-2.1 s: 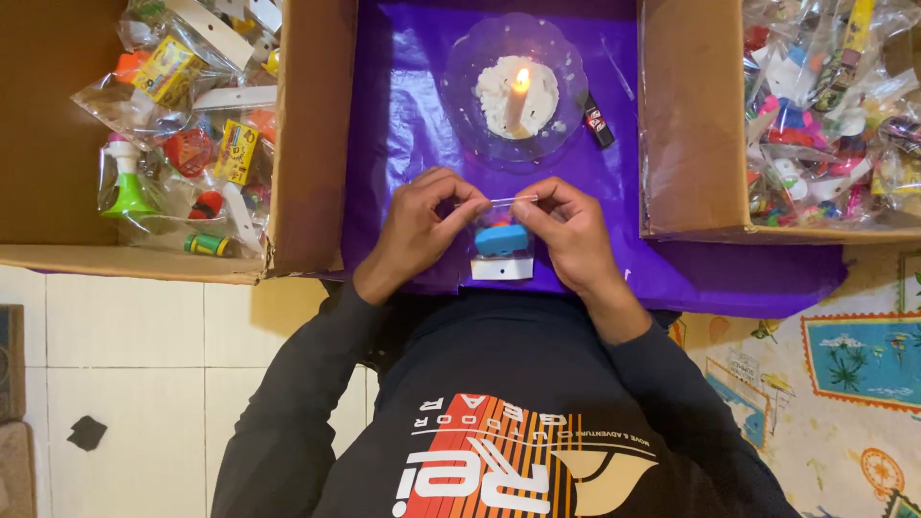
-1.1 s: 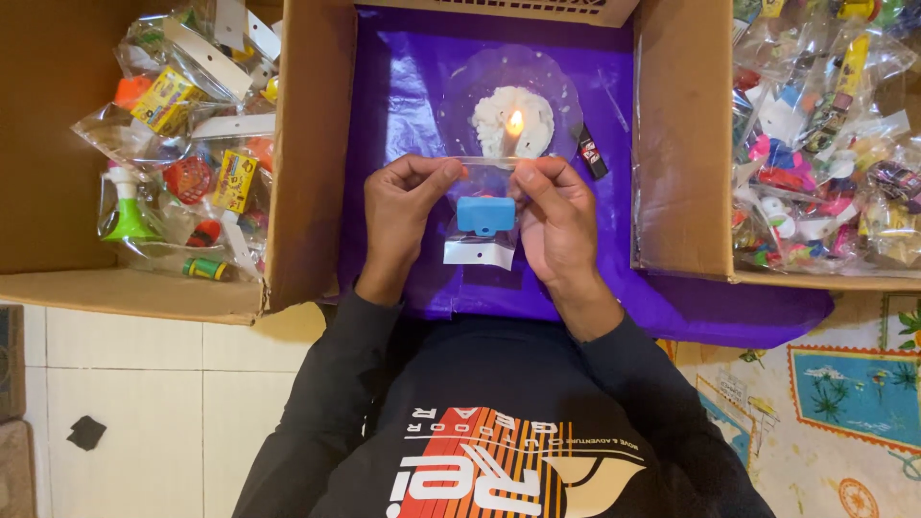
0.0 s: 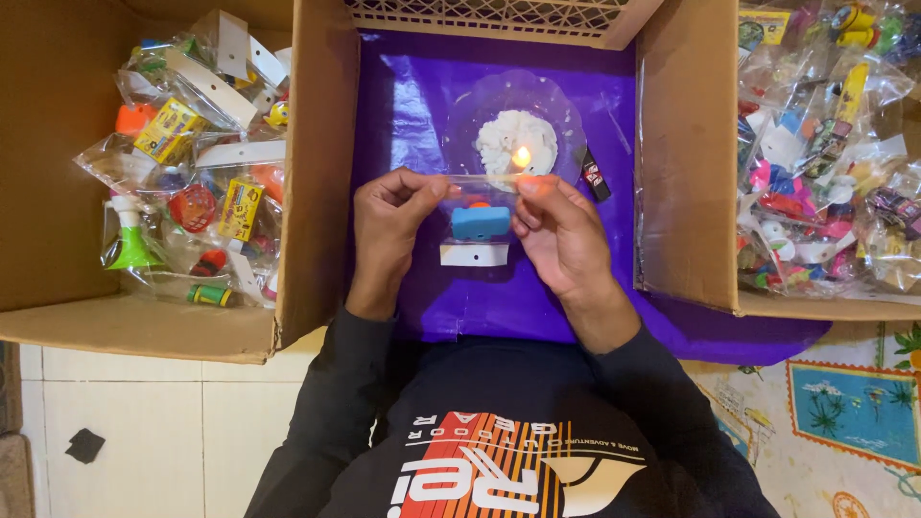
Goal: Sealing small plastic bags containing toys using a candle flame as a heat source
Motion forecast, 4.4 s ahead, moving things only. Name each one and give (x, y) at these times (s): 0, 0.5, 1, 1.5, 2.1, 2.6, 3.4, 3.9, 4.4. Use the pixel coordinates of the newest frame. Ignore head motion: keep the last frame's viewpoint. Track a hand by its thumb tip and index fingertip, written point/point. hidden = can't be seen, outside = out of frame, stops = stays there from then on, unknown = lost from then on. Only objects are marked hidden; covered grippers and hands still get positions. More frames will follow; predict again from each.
clear bag with blue toy camera: (479, 222) (471, 215) (480, 208) (491, 205) (510, 205) (528, 206) (551, 216) (536, 210) (518, 204)
left hand: (448, 183)/(445, 178) (435, 169)/(432, 183) (445, 163)/(443, 174) (457, 162)/(457, 169) (479, 160)/(477, 165) (500, 161)/(495, 164) (538, 164)/(525, 176) (514, 164)/(504, 169) (494, 155)/(490, 160)
right hand: (522, 184)/(532, 195) (509, 177)/(528, 195) (519, 169)/(542, 189) (533, 170)/(543, 186) (553, 168)/(568, 186) (575, 171)/(591, 194) (606, 192)/(613, 207) (589, 183)/(600, 201) (569, 175)/(578, 190)

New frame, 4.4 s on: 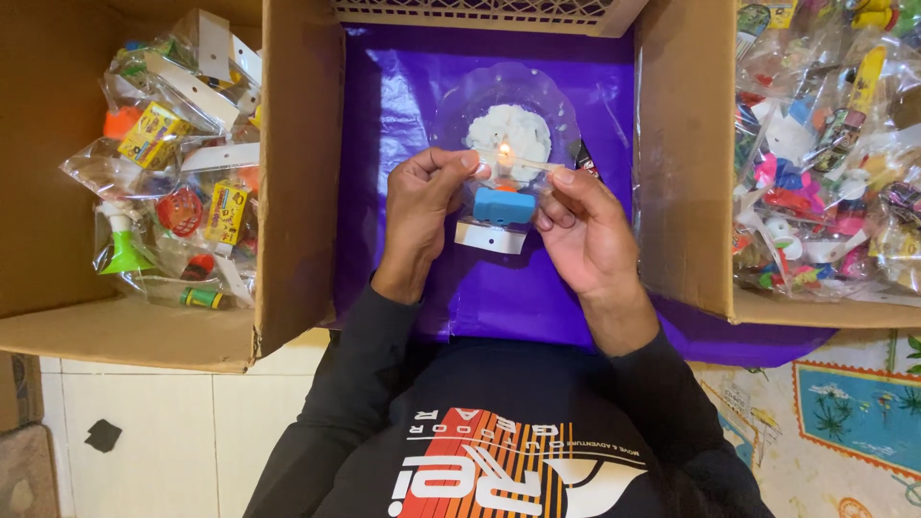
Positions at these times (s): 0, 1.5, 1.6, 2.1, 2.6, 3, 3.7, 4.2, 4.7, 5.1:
clear bag with blue toy camera: (502, 206) (423, 272) (418, 284) (395, 307) (413, 287) (459, 263) (457, 237) (455, 216) (463, 205) (479, 200)
left hand: (477, 156)/(473, 160) (435, 284)/(410, 208) (424, 286)/(412, 254) (399, 290)/(394, 282) (405, 260)/(401, 255) (447, 239)/(440, 207) (424, 204)/(425, 198) (420, 184)/(421, 186) (427, 175)/(426, 178) (446, 170)/(445, 173)
right hand: (554, 176)/(564, 191) (460, 257)/(462, 246) (446, 269)/(449, 257) (413, 284)/(418, 272) (445, 268)/(451, 251) (496, 235)/(500, 236) (513, 204)/(516, 207) (504, 181)/(513, 192) (509, 171)/(518, 183) (529, 168)/(536, 178)

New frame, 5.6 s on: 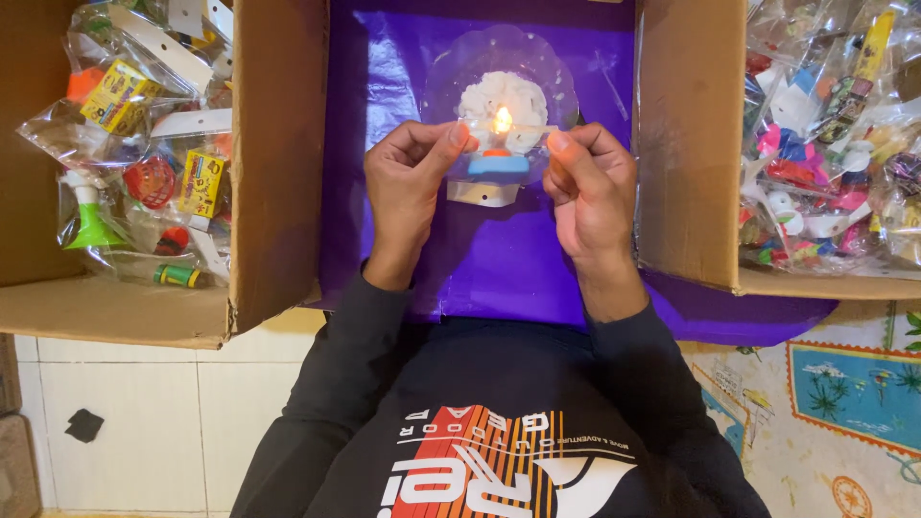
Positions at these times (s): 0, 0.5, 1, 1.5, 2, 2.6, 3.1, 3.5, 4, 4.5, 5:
clear bag with blue toy camera: (497, 164) (513, 169) (516, 172) (491, 163) (461, 158) (493, 230) (501, 253) (495, 261) (491, 251) (387, 230) (168, 111)
left hand: (467, 127)/(461, 125) (494, 127)/(483, 127) (500, 129)/(487, 127) (464, 122)/(455, 122) (422, 125)/(415, 124) (498, 231)/(498, 219) (512, 253)/(508, 242) (505, 259)/(497, 254) (487, 241)/(479, 235) (263, 472)/(329, 349) (183, 294)/(184, 336)
right hand: (554, 136)/(560, 151) (576, 150)/(584, 164) (579, 155)/(585, 168) (548, 141)/(555, 154) (512, 131)/(519, 144) (523, 247)/(530, 186) (523, 241)/(522, 234) (506, 260)/(507, 231) (509, 237)/(510, 235) (438, 241)/(419, 234) (180, 238)/(136, 190)

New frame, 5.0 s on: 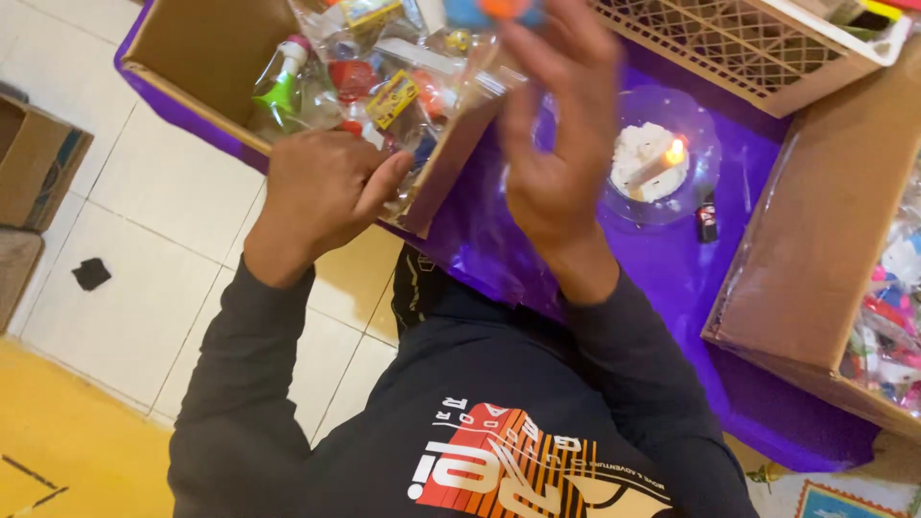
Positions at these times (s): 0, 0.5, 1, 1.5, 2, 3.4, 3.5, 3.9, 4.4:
clear bag with blue toy camera: (486, 14) (416, 47) stops
clear bag with small green-white toys and red stick: hidden hidden hidden hidden hidden (733, 311) (711, 309) (678, 313) (588, 325)
left hand: (403, 155)/(363, 194) (410, 164)/(392, 186) (467, 311)/(525, 237) (782, 258)/(770, 326) (772, 271)/(773, 303) (730, 291)/(720, 289) (725, 282)/(728, 272) (700, 292)/(696, 285) (601, 315)/(619, 274)
right hand: (502, 90)/(490, 43) (465, 158)/(474, 79) (909, 402)/(901, 377) (915, 341)/outside unknown

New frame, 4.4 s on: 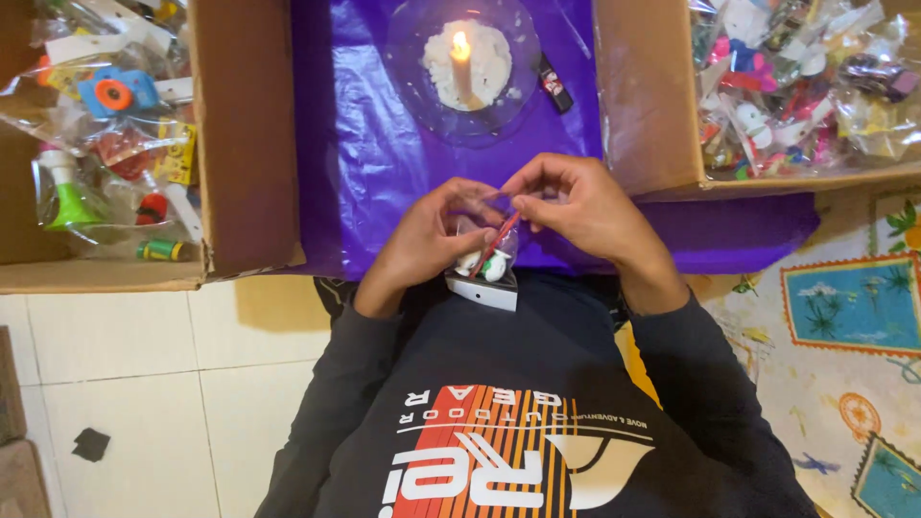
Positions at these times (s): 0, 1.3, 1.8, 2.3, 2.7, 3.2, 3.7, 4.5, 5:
clear bag with small green-white toys and red stick: (486, 256) (487, 223) stops
left hand: (494, 240)/(492, 190) (457, 181)/(466, 184) (453, 207)/(465, 188) (458, 207)/(468, 180) (454, 205)/(470, 188) (450, 206)/(466, 191) (471, 179)/(466, 176) (468, 191)/(464, 194) (462, 193)/(469, 186)
right hand: (513, 203)/(506, 188) (515, 171)/(497, 174) (517, 188)/(501, 184) (518, 190)/(484, 177) (534, 188)/(504, 179) (503, 178)/(511, 180) (503, 178)/(503, 172) (516, 186)/(504, 190) (511, 194)/(488, 183)

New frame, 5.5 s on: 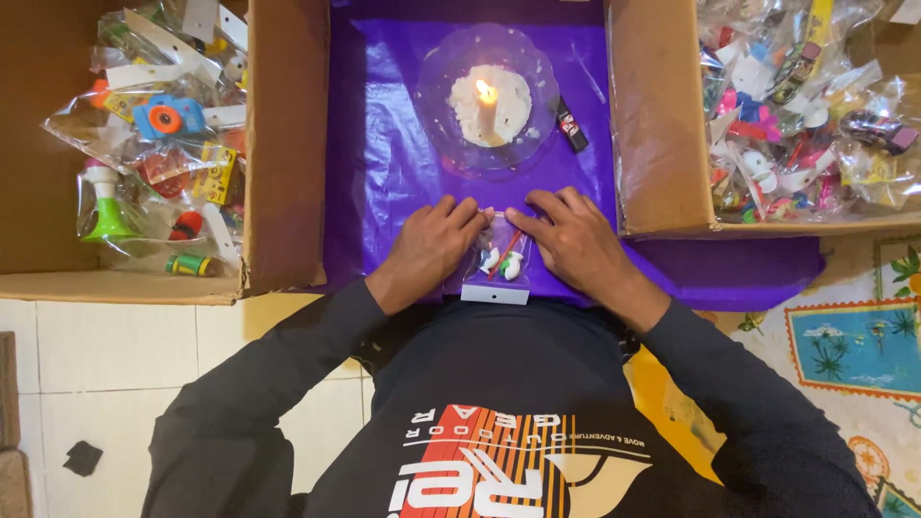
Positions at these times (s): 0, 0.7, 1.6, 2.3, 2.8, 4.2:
clear bag with small green-white toys and red stick: (499, 259) (496, 258) (494, 260) (490, 232) (482, 218) (456, 166)
left hand: (475, 230)/(483, 223) (470, 237)/(479, 230) (490, 220)/(484, 215) (493, 207)/(491, 181) (471, 177)/(464, 182) (429, 121)/(426, 130)
right hand: (537, 228)/(510, 217) (517, 232)/(497, 217) (506, 224)/(510, 212) (512, 202)/(514, 195) (509, 182)/(509, 167) (493, 124)/(497, 132)

